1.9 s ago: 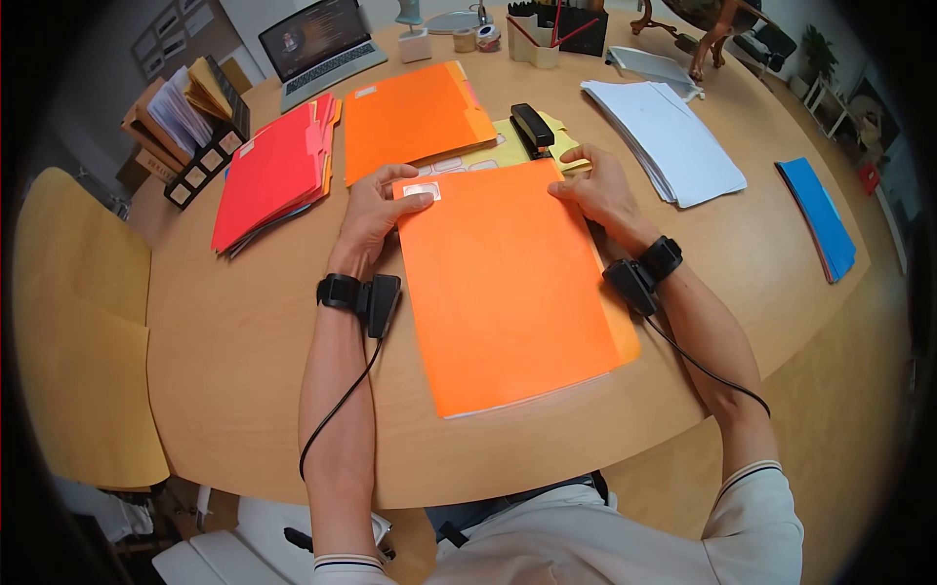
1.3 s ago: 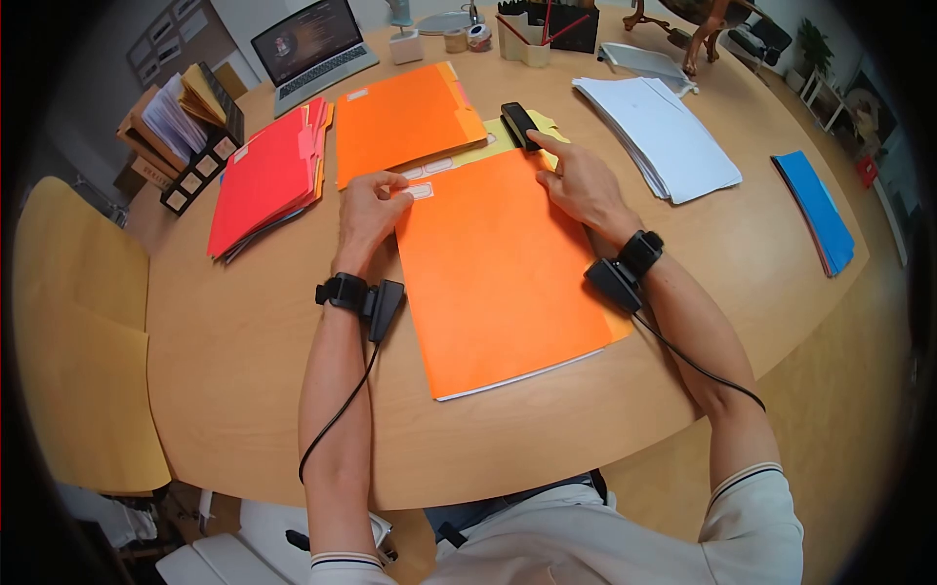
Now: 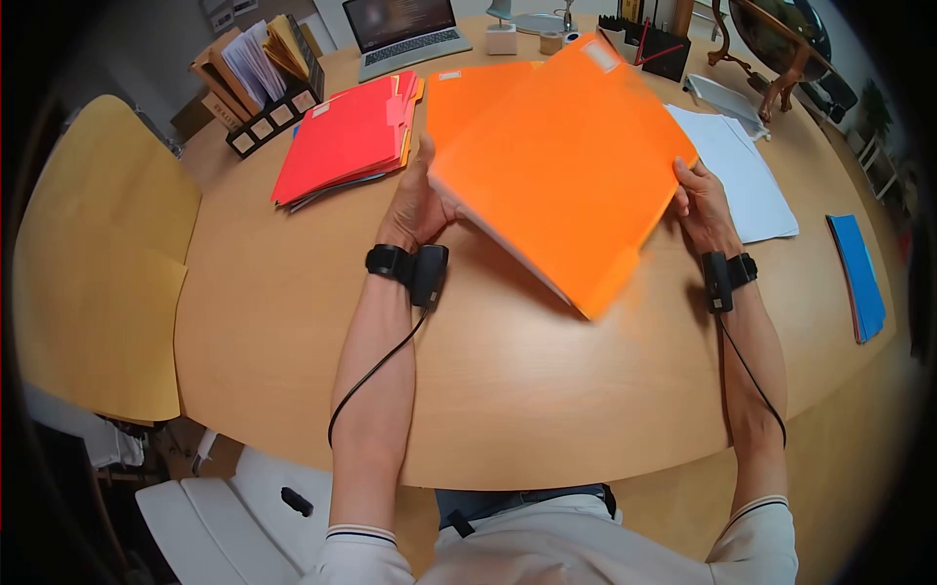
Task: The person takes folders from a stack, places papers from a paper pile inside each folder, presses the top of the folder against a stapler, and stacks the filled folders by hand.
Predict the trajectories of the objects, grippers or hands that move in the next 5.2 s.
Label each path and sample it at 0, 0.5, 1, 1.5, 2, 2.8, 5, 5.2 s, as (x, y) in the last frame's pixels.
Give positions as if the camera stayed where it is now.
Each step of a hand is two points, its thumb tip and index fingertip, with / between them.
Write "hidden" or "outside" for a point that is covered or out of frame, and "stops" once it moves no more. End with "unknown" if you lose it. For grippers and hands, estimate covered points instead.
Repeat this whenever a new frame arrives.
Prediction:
orange folder: (564, 173) (562, 106) (337, 139) (358, 131) stops
orange folder: (468, 99) (468, 99) (468, 99) (468, 99) (494, 109) (591, 148) (534, 282) (512, 285)
white paper sheet: hidden hidden hidden hidden hidden (747, 177) (714, 146) (700, 81)
left hand: (415, 125)/(479, 145) (531, 186)/(528, 204) (346, 155)/(365, 162) (437, 161)/(428, 141) (430, 167)/(433, 159) (513, 190)/(506, 147) (426, 189)/(450, 215) (425, 150)/(444, 173)
right hand: (672, 164)/(663, 166) (695, 150)/(681, 145) (681, 153)/(662, 149) (677, 155)/(656, 156) (674, 156)/(653, 159) (664, 170)/(646, 156) (728, 162)/(728, 167) (716, 130)/(708, 136)

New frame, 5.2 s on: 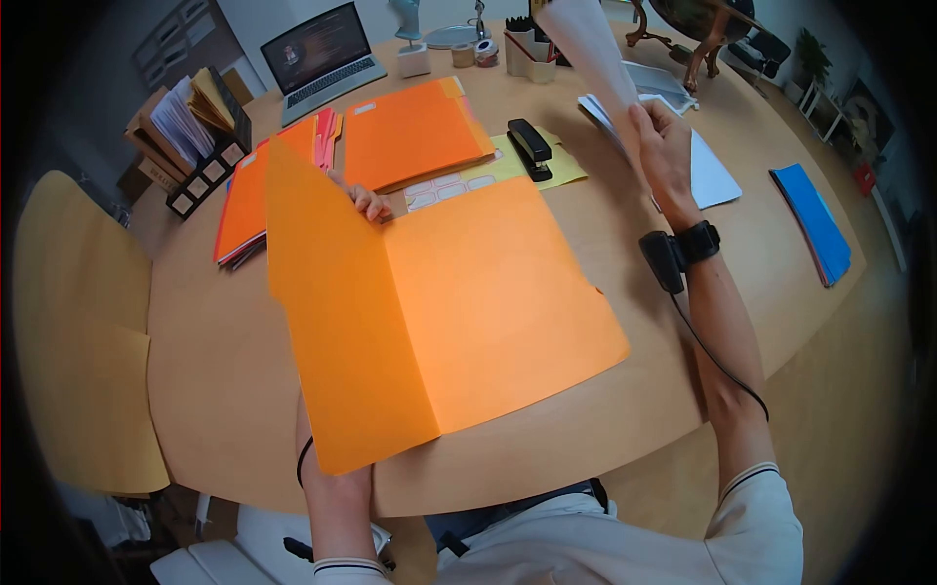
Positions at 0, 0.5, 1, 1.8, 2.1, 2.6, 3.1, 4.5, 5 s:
orange folder: (439, 310) (364, 337) (382, 328) (506, 294) (515, 301) (519, 286) (523, 288) (452, 148) (321, 100)
white paper sheet: (600, 66) (472, 276) (496, 288) hidden hidden hidden hidden hidden hidden
left hand: (340, 191)/(362, 210) (320, 197)/(338, 209) (339, 191)/(353, 208) (419, 247)/(396, 230) (441, 235)/(425, 219) (424, 208)/(415, 200) (422, 207)/(420, 208) (347, 182)/(412, 184) (341, 166)/(365, 172)
right hand: (630, 111)/(624, 119) (540, 206)/(555, 214) (531, 216)/(547, 230) (534, 213)/(564, 232) (545, 197)/(556, 189) (553, 186)/(553, 148) (556, 186)/(547, 151) (595, 145)/(589, 150) (595, 138)/(580, 137)

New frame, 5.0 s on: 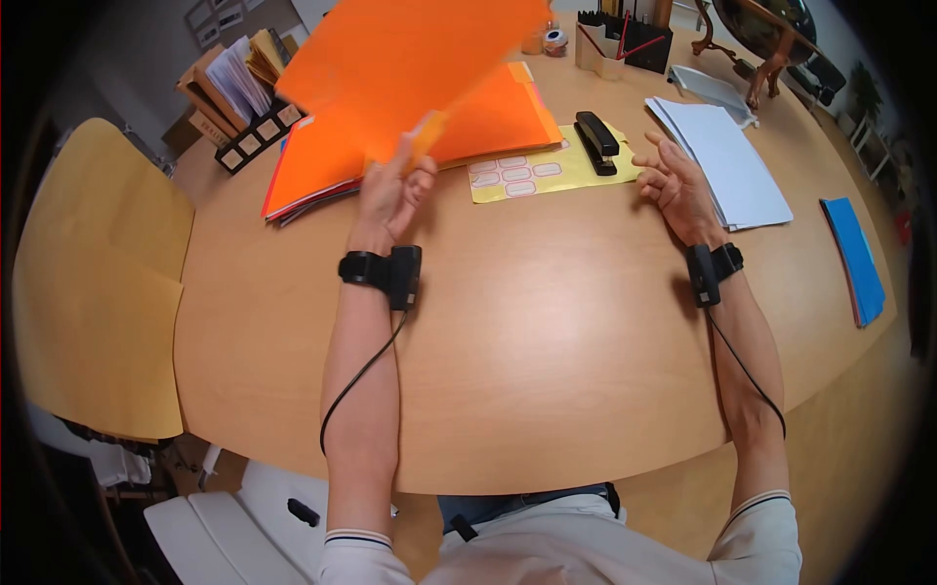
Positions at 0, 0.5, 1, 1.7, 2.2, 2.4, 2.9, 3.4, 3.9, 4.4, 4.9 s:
orange folder: (410, 61) (322, 154) (355, 140) stops
orange folder: (495, 120) (495, 120) (495, 120) (487, 106) (561, 127) (602, 186) (578, 251) (570, 273) (512, 293) (512, 293) (487, 295)
white paper sheet: hidden hidden hidden hidden hidden hidden (736, 163) (736, 163) (731, 155) (709, 158) (619, 180)
left hand: (409, 134)/(432, 144) (329, 158)/(352, 175) (411, 157)/(406, 162) (410, 153)/(409, 146) (468, 184)/(465, 151) (493, 243)/(506, 210) (471, 139)/(474, 137) (449, 138)/(464, 156) (396, 150)/(409, 155) (403, 150)/(416, 158) (412, 136)/(423, 147)
right hand: (664, 142)/(647, 138) (655, 147)/(639, 144) (652, 149)/(634, 150) (648, 152)/(633, 156) (662, 138)/(631, 152) (668, 140)/(637, 145) (626, 168)/(600, 175) (614, 167)/(595, 183) (701, 174)/(718, 176) (720, 164)/(722, 176) (648, 135)/(631, 133)

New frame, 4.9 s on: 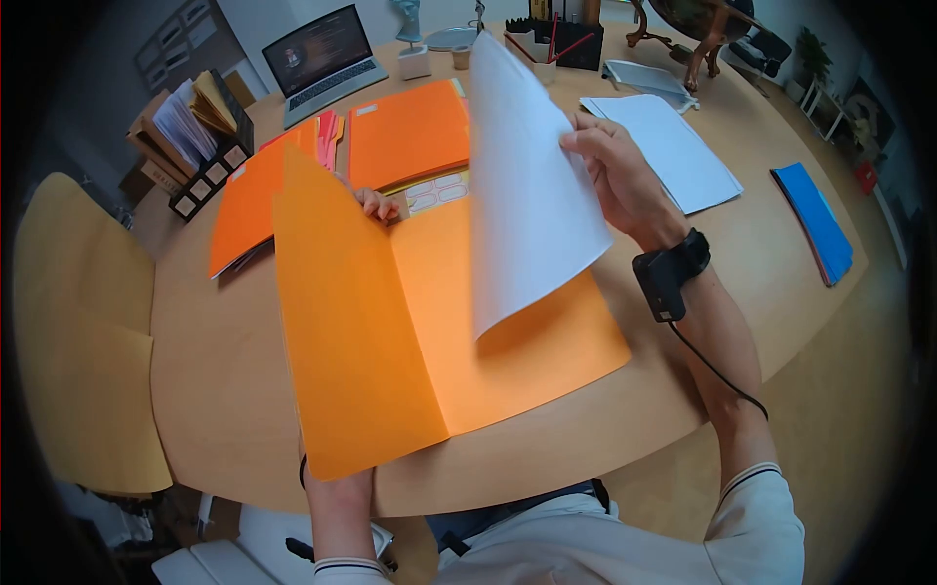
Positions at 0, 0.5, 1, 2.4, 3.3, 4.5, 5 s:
orange folder: (425, 319) (392, 331) (499, 289) (512, 283) (528, 319) (471, 141) (265, 150)
white paper sheet: (527, 190) (500, 275) hidden hidden hidden hidden hidden
left hand: (346, 169)/(358, 178) (347, 199)/(360, 209) (380, 168)/(398, 209) (416, 207)/(406, 199) (432, 245)/(429, 243) (444, 213)/(447, 214) (293, 181)/(312, 190)
right hand: (568, 136)/(552, 137) (523, 207)/(541, 220) (527, 237)/(560, 239) (548, 194)/(550, 146) (553, 217)/(565, 214) (601, 142)/(595, 146) (595, 138)/(579, 142)

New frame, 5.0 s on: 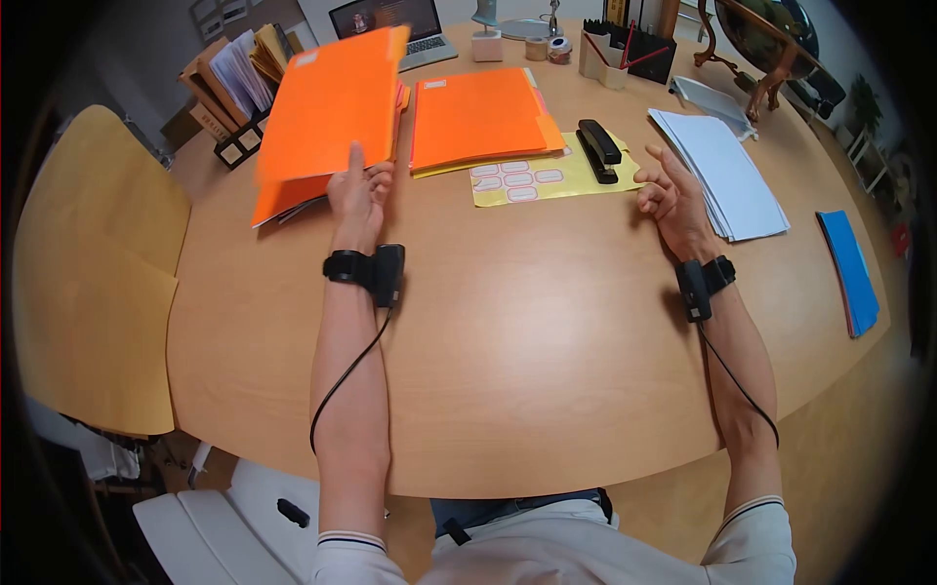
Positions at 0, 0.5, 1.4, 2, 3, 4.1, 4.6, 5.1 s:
orange folder: (334, 105) (319, 152) (353, 142) stops
orange folder: (480, 118) (480, 118) (480, 118) (470, 102) (572, 182) (543, 263) (485, 297) (491, 290)
white paper sheet: hidden hidden hidden hidden (738, 172) (738, 172) (738, 172) (712, 162)
left hand: (357, 141)/(374, 154) (340, 152)/(355, 180) (419, 169)/(415, 152) (400, 150)/(403, 146) (486, 252)/(509, 212) (436, 135)/(451, 155) (387, 139)/(414, 164) (406, 173)/(419, 184)
right hand: (667, 152)/(648, 152) (661, 154)/(642, 154) (653, 158)/(634, 165) (650, 160)/(633, 168) (657, 177)/(638, 156) (616, 212)/(609, 219) (707, 168)/(715, 170) (715, 177)/(718, 183)

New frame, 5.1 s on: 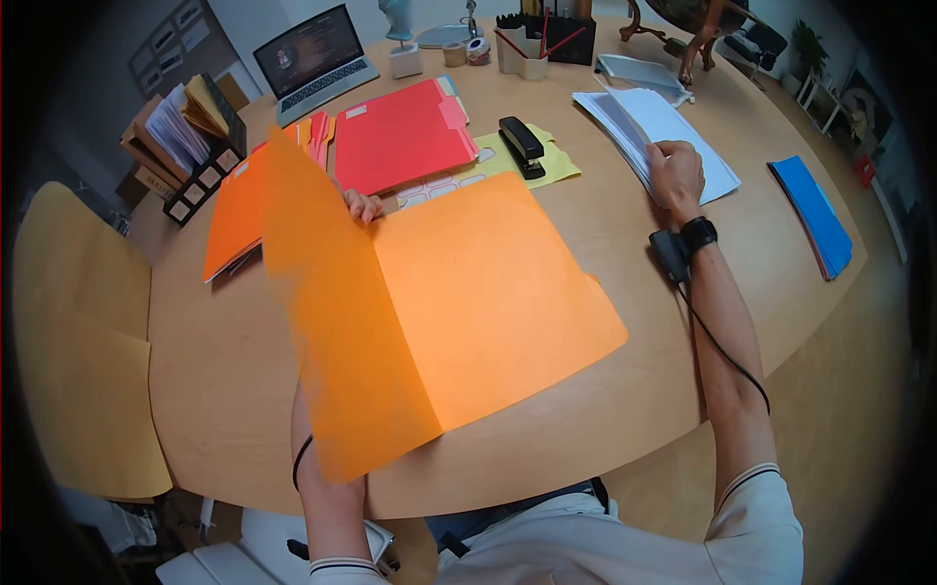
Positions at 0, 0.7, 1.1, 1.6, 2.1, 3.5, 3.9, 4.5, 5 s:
orange folder: (432, 307) (390, 331) (393, 332) (373, 332) (376, 333) (512, 301) (512, 284) (512, 284) (530, 323)
white paper sheet: (632, 135) (468, 221) (461, 244) (467, 275) (473, 300) hidden hidden hidden hidden
left hand: (331, 207)/(346, 216) (320, 373)/(336, 371) (326, 465)/(340, 463) (328, 453)/(342, 452) (348, 197)/(361, 208) (426, 222)/(413, 207) (418, 209)/(410, 200) (414, 206)/(412, 205) (427, 256)/(421, 256)
right hand: (650, 148)/(655, 154) (567, 142)/(577, 160) (529, 211)/(545, 220) (540, 280)/(551, 272) (527, 237)/(544, 236) (547, 202)/(555, 179) (547, 189)/(541, 137) (547, 189)/(554, 152) (554, 220)/(559, 219)

